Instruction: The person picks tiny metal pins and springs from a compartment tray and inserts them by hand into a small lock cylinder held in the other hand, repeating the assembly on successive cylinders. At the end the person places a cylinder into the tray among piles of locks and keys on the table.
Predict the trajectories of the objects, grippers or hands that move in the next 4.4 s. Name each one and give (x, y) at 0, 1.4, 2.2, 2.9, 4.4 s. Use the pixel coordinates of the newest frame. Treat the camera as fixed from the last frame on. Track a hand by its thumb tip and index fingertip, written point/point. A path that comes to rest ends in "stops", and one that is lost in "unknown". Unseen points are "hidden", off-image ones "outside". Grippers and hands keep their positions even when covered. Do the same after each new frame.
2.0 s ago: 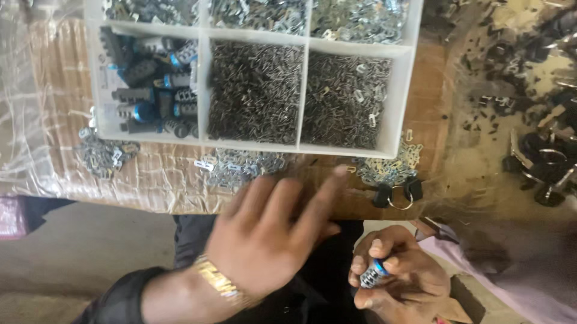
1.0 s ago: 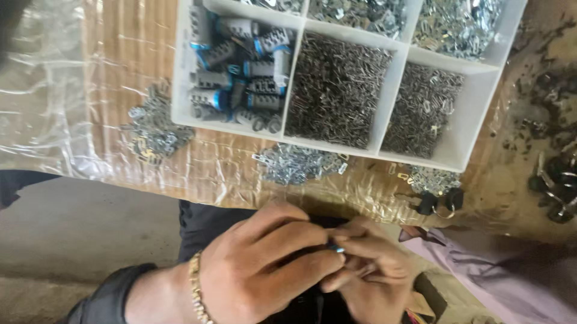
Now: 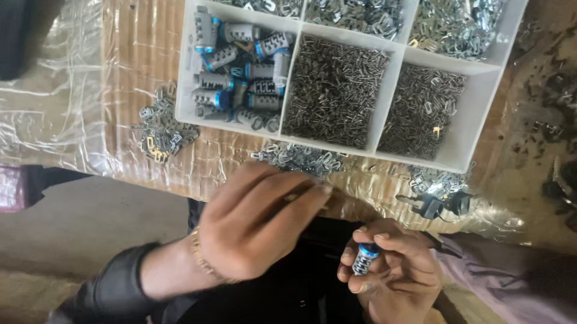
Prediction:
grey lock cylinder with blue cap: (363, 260) (335, 269) (343, 262) (347, 283) (333, 267)
left hand: (316, 200)/(318, 186) (327, 274)/(335, 260) (330, 272)/(345, 253) (341, 287)/(342, 271) (327, 269)/(328, 262)
right hand: (350, 278)/(382, 236) (353, 304)/(372, 263) (388, 246)/(429, 241) (343, 298)/(359, 280) (331, 289)/(347, 261)

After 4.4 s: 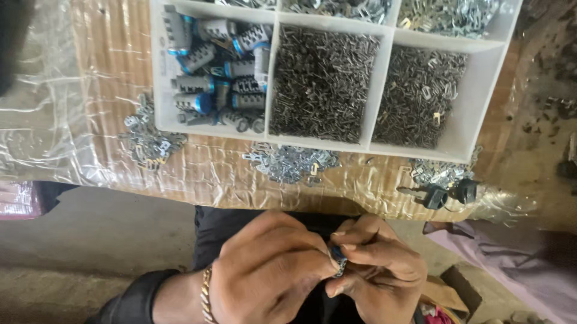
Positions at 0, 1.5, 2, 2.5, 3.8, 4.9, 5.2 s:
grey lock cylinder with blue cap: (338, 260) (276, 271) (342, 248) (347, 256) (368, 243) (354, 252) (355, 291)
left hand: (328, 266)/(327, 260) (284, 263)/(282, 235) (226, 195)/(200, 157) (228, 206)/(225, 186) (360, 262)/(371, 265) (335, 263)/(352, 242) (336, 269)/(356, 237)
right hand: (336, 281)/(351, 253) (284, 303)/(286, 263) (342, 270)/(349, 235) (345, 274)/(356, 238) (365, 260)/(377, 228) (359, 283)/(360, 228) (366, 297)/(366, 268)

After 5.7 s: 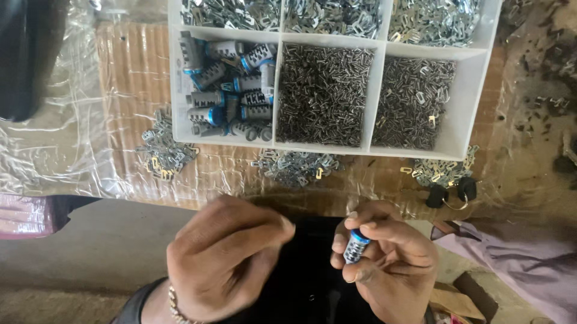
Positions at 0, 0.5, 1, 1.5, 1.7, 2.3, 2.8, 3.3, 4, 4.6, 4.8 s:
grey lock cylinder with blue cap: (355, 247) (350, 244) (403, 264) (381, 259) (357, 251) (368, 266) (421, 238) (321, 252) hidden hidden hidden
pair of black-headed keys on a ring: (451, 193) (451, 193) (451, 193) (451, 193) (451, 193) (451, 193) (329, 232) (251, 289) hidden hidden hidden
left hand: (283, 233)/(291, 226) (342, 252)/(349, 246) (364, 230)/(384, 212) (315, 213)/(314, 206) (350, 262)/(355, 253) (368, 288)/(378, 254) (387, 269)/(367, 230) (267, 277)/(273, 266) (231, 96)/(235, 75) (227, 90)/(241, 65) (251, 76)/(266, 51)
right hand: (351, 273)/(366, 233) (343, 266)/(355, 232) (397, 282)/(412, 251) (374, 284)/(396, 237) (351, 276)/(369, 236) (387, 287)/(392, 250) (412, 247)/(427, 219) (333, 242)/(336, 242) (391, 193)/(430, 129) (381, 93)/(387, 63) (367, 102)/(371, 62)

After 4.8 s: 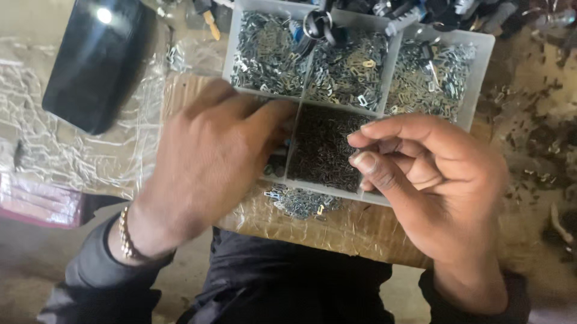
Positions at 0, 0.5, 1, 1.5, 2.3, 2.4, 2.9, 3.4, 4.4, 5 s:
grey lock cylinder with blue cap: hidden (415, 137) (397, 148) (400, 142) (389, 162) (389, 163) (384, 164) (392, 140) (381, 167) (386, 160)
left hand: (275, 122)/(290, 105) (317, 151)/(332, 130) (348, 167)/(335, 145) (353, 158)/(358, 135) (361, 170)/(361, 153) (355, 170)/(358, 150) (346, 174)/(346, 162) (342, 150)/(349, 128) (364, 153)/(333, 129) (362, 161)/(330, 149)
right hand: (366, 156)/(370, 127) (418, 136)/(427, 112) (386, 167)/(410, 124) (391, 161)/(419, 117) (389, 171)/(405, 148) (389, 173)/(405, 151) (382, 173)/(400, 155) (383, 148)/(407, 106) (384, 176)/(402, 152) (383, 171)/(404, 142)

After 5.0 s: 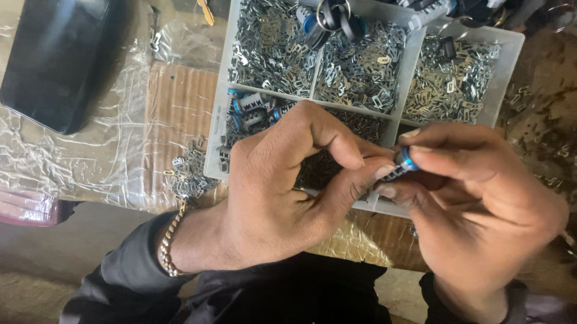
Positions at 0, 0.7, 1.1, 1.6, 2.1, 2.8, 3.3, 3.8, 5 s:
grey lock cylinder with blue cap: (399, 167) (398, 165) (387, 170) (423, 139) (407, 157) (404, 160) (412, 154) (411, 159) (398, 169)
left hand: (377, 170)/(344, 158) (377, 173)/(341, 158) (382, 193)/(341, 174) (357, 148)/(345, 143) (376, 178)/(363, 166) (390, 152)/(364, 131) (371, 151)/(374, 130) (379, 173)/(378, 154) (383, 178)/(376, 163)
right hand: (395, 178)/(421, 149) (398, 174)/(419, 148) (389, 174)/(408, 157) (412, 157)/(445, 121) (398, 170)/(430, 133) (398, 166)/(426, 134) (400, 171)/(436, 140) (403, 172)/(437, 141) (393, 173)/(418, 156)

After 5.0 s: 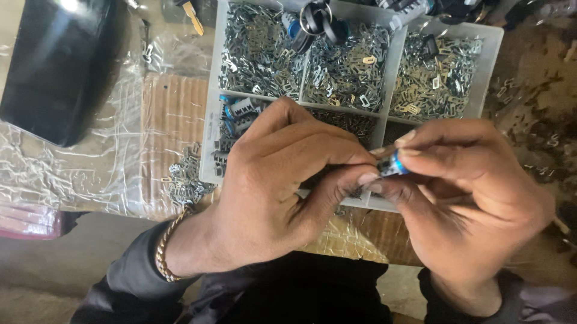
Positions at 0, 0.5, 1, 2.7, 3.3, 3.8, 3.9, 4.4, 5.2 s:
grey lock cylinder with blue cap: (389, 166) (343, 187) (345, 156) (447, 281) (367, 285) (353, 282) (362, 286) (411, 282) (462, 279)
left hand: (374, 175)/(366, 160) (321, 172)/(321, 151) (281, 148)/(282, 135) (328, 220)/(337, 206) outside (573, 152)/(567, 142) outside (246, 248)/(275, 215) (210, 270)/(217, 267)
right hand: (385, 170)/(408, 151) (335, 186)/(354, 171) (342, 166)/(356, 133) (432, 292)/(465, 269) (365, 290)/(371, 281) (352, 291)/(366, 277) (352, 292)/(372, 278) (397, 293)/(428, 277) (446, 297)/(484, 282)

